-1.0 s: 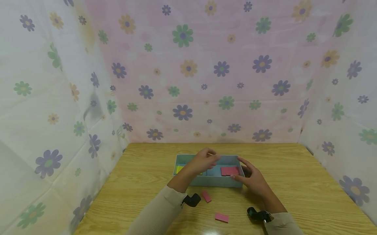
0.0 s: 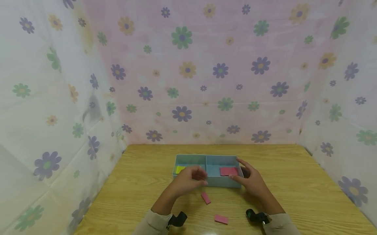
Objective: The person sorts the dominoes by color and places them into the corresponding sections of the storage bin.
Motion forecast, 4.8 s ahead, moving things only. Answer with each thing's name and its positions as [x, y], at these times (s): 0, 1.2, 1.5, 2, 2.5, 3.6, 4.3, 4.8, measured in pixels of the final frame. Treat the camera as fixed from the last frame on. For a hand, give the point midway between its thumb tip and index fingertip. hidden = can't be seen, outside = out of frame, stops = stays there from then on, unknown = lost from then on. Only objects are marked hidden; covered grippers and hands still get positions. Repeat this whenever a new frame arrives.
left hand: [211, 181] [212, 195] [211, 196] [210, 199] [211, 201] [212, 201] [215, 197] [217, 193]

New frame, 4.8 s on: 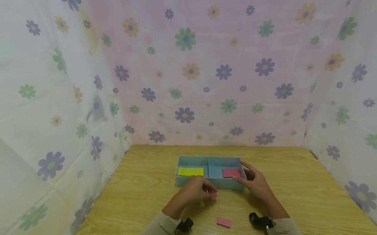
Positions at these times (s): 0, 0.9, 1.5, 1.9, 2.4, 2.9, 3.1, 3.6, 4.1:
pink domino: [213, 195] [218, 179] [220, 168] [220, 165] [220, 163] [220, 166] [220, 168] [218, 170] [220, 174]
left hand: [220, 196] [224, 177] [224, 165] [223, 162] [224, 161] [223, 165] [223, 166] [224, 167] [227, 161]

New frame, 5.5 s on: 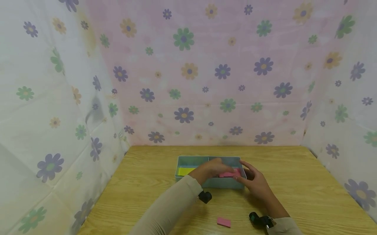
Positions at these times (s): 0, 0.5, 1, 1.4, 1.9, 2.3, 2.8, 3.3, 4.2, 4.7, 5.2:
pink domino: [224, 222] [224, 222] [224, 222] [224, 222] [224, 222] [224, 222] [224, 221] [225, 223] [225, 221] [219, 212] [218, 211]
left hand: [234, 169] [232, 167] [231, 173] [234, 195] [231, 212] [231, 218] [231, 222] [230, 227] [229, 223] [225, 215] [223, 215]

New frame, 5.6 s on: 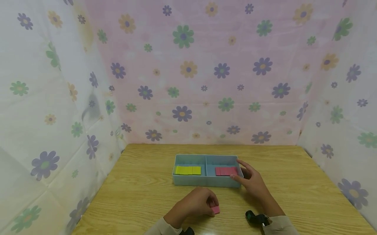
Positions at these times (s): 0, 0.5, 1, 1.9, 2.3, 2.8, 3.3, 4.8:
pink domino: [215, 210] [219, 201] [219, 187] [214, 164] [213, 163] [212, 163] [212, 171] hidden
left hand: [219, 213] [222, 204] [224, 186] [220, 162] [218, 162] [217, 161] [218, 161] [233, 161]

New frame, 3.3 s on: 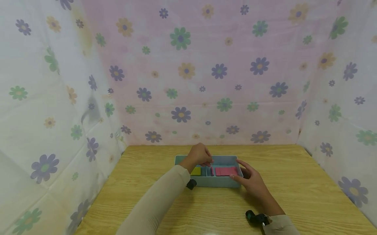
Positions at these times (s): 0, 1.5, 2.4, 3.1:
left hand: [217, 161] [232, 161] [235, 169] [234, 171]

